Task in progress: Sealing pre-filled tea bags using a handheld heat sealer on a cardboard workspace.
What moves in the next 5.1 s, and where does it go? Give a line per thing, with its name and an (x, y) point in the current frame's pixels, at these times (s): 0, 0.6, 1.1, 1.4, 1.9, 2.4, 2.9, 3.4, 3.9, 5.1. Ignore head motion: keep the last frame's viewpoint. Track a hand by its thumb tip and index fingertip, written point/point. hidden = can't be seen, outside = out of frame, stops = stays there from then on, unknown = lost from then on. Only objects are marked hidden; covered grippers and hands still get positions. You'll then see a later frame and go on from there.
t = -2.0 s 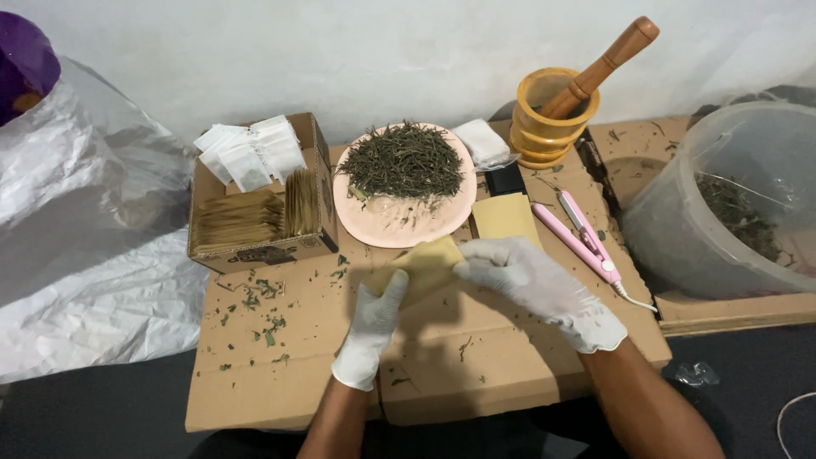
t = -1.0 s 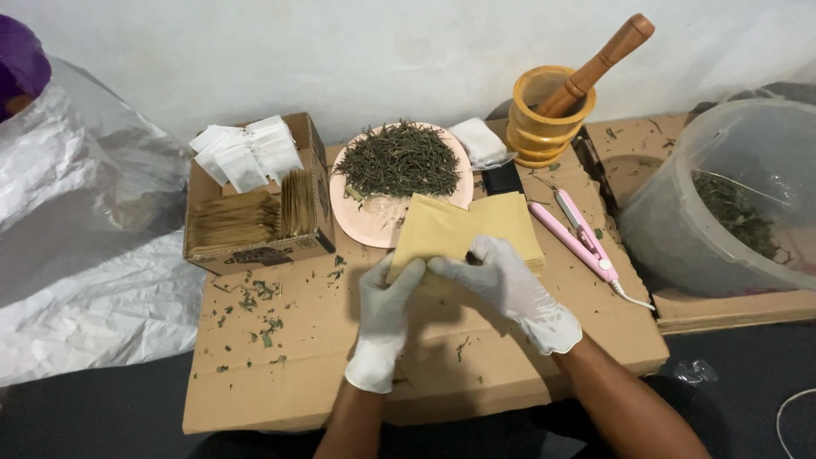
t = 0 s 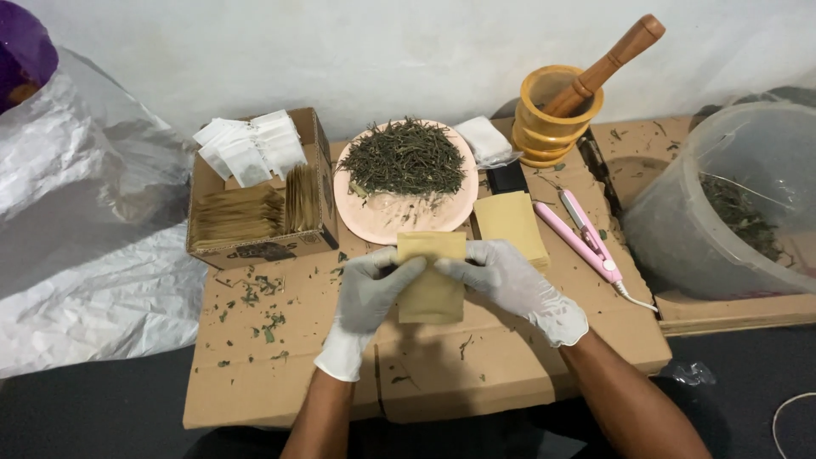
brown paper pouch: (431, 277) (432, 286) (418, 260) (422, 269) (422, 274) (421, 294) (416, 292) (413, 298) (417, 301) (409, 253)
left hand: (433, 260)/(428, 269) (428, 249)/(423, 272) (410, 228)/(397, 260) (418, 237)/(399, 267) (421, 244)/(413, 270) (419, 253)/(420, 259) (405, 253)/(405, 243) (394, 255)/(401, 245) (404, 259)/(412, 244) (421, 279)/(420, 277)
right hand: (436, 274)/(455, 295) (429, 256)/(447, 285) (412, 294)/(435, 307) (404, 287)/(420, 302) (410, 265)/(421, 287) (421, 259)/(422, 274) (420, 258)/(404, 245) (435, 259)/(422, 245) (432, 279)/(422, 218) (567, 243)/(596, 234)

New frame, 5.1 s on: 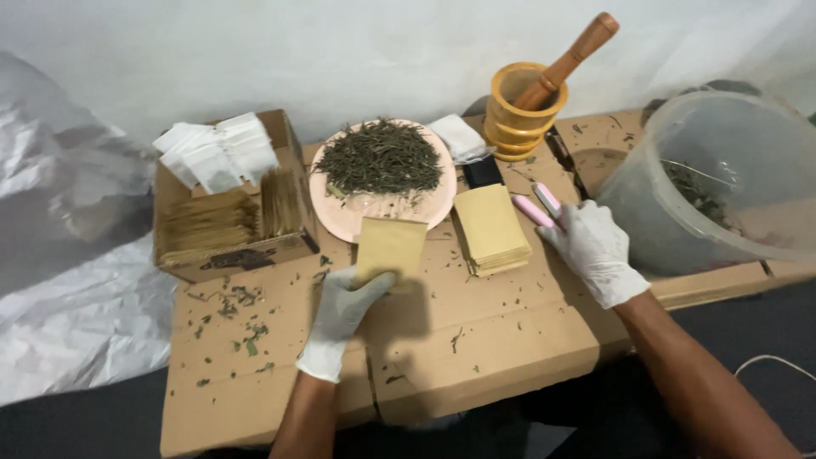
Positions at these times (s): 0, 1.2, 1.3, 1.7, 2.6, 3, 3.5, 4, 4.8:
brown paper pouch: (390, 251) (396, 280) (398, 278) (399, 277) (400, 281) (395, 298) (393, 304) (393, 302) (391, 297)
pink handheld heat sealer: (558, 226) (443, 260) (446, 259) (446, 257) (441, 261) (430, 274) (426, 278) stops
left hand: (405, 276)/(403, 274) (417, 297)/(414, 296) (419, 295)/(416, 294) (416, 294)/(412, 293) (393, 279)/(393, 250) (384, 287)/(377, 247) (391, 280)/(388, 263) stops
right hand: (539, 231)/(565, 221) (427, 272)/(419, 243) (427, 270)/(418, 243) (432, 264)/(421, 242) (427, 271)/(416, 249) (420, 286)/(409, 265) (416, 293)/(406, 271) stops

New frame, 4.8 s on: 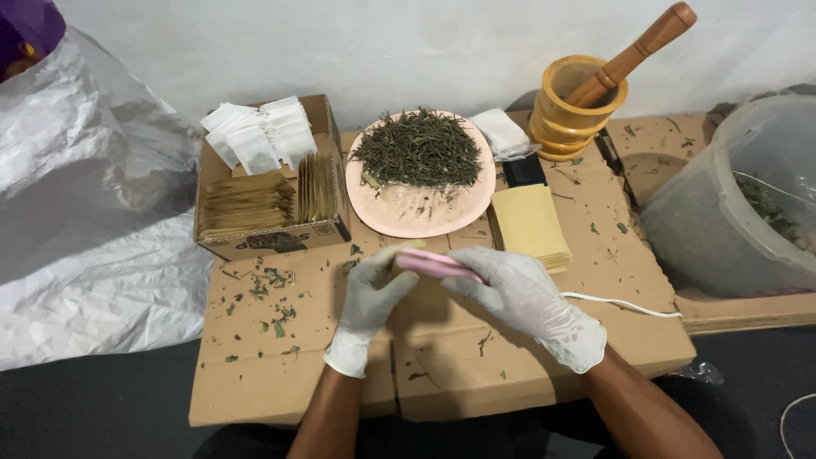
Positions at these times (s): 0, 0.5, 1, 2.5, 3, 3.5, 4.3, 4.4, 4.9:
left hand: (426, 273)/(426, 254) (421, 275)/(422, 267) (422, 273)/(422, 271) (436, 286)/(432, 282) (438, 282)/(433, 284) (439, 285)/(436, 287) (431, 277)/(430, 286) stops

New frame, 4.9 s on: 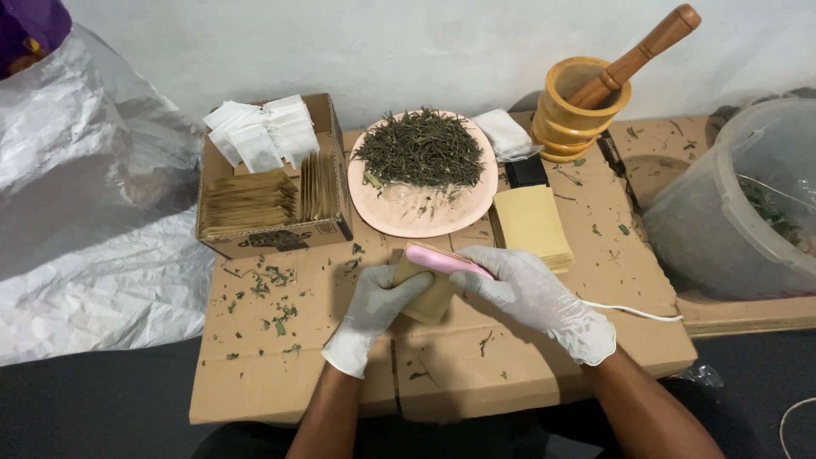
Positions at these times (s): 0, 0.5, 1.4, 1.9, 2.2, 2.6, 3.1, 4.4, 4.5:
brown paper pouch: (426, 289) (425, 290) (424, 291) (424, 291) (425, 291) (425, 291) (424, 291) (419, 273) (416, 271)
pink handheld heat sealer: (469, 268) (468, 269) (468, 269) (468, 270) (468, 269) (468, 269) (467, 270) (518, 245) (548, 225)
left hand: (432, 278)/(431, 285) (434, 279)/(433, 283) (435, 275)/(432, 284) (435, 276)/(432, 284) (434, 276)/(432, 283) (434, 274)/(433, 283) (436, 274)/(433, 283) (425, 265)/(424, 275) (425, 262)/(424, 278)
right hand: (452, 278)/(443, 266) (452, 281)/(445, 270) (451, 281)/(446, 271) (451, 280)/(443, 270) (450, 280)/(443, 271) (452, 279)/(443, 269) (451, 281)/(442, 269) (503, 257)/(499, 224) (529, 244)/(533, 199)

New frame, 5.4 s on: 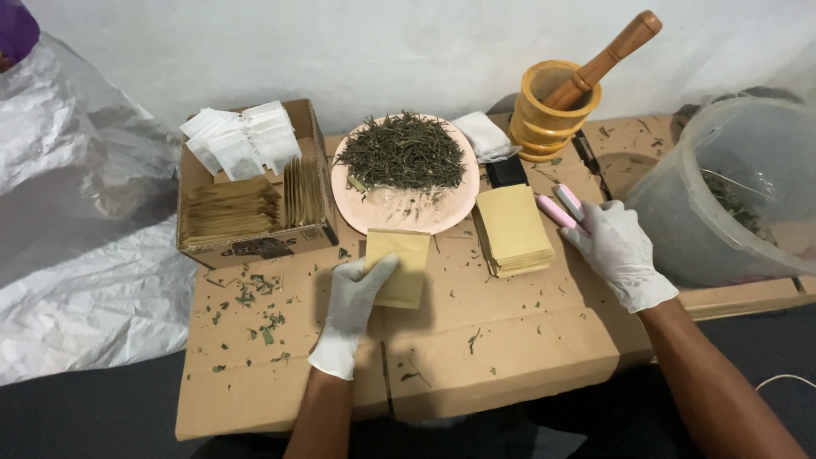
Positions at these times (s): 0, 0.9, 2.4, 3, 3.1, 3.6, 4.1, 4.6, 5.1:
brown paper pouch: (396, 266) (385, 248) (363, 257) (244, 138) (243, 147) (242, 169) (241, 179) (244, 181) hidden
left hand: (396, 260)/(391, 287) (374, 244)/(397, 254) (337, 242)/(344, 230) (215, 130)/(219, 119) (217, 135)/(221, 128) (225, 155)/(228, 150) (225, 170)/(228, 170) (222, 162)/(234, 168) (251, 165)/(249, 171)
right hand: (565, 233)/(582, 209) (455, 258)/(445, 231) (422, 269)/(408, 251) (426, 282)/(413, 267) (427, 281)/(413, 267) (431, 282)/(416, 269) (428, 275)/(414, 266) (426, 265)/(413, 259) (426, 266)/(415, 259)

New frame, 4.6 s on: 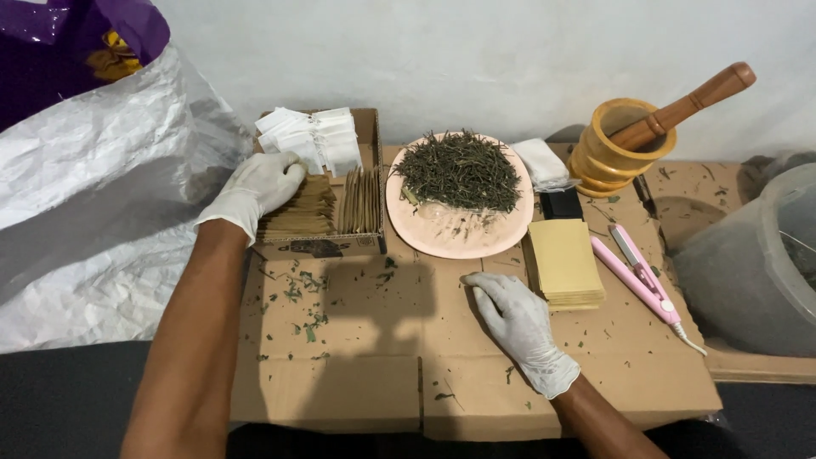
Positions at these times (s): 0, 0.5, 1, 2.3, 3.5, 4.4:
left hand: (294, 164)/(302, 170) (321, 170)/(315, 174) (321, 159)/(321, 158) (454, 307)/(443, 301) (324, 122)/(314, 131) (331, 161)/(307, 149)

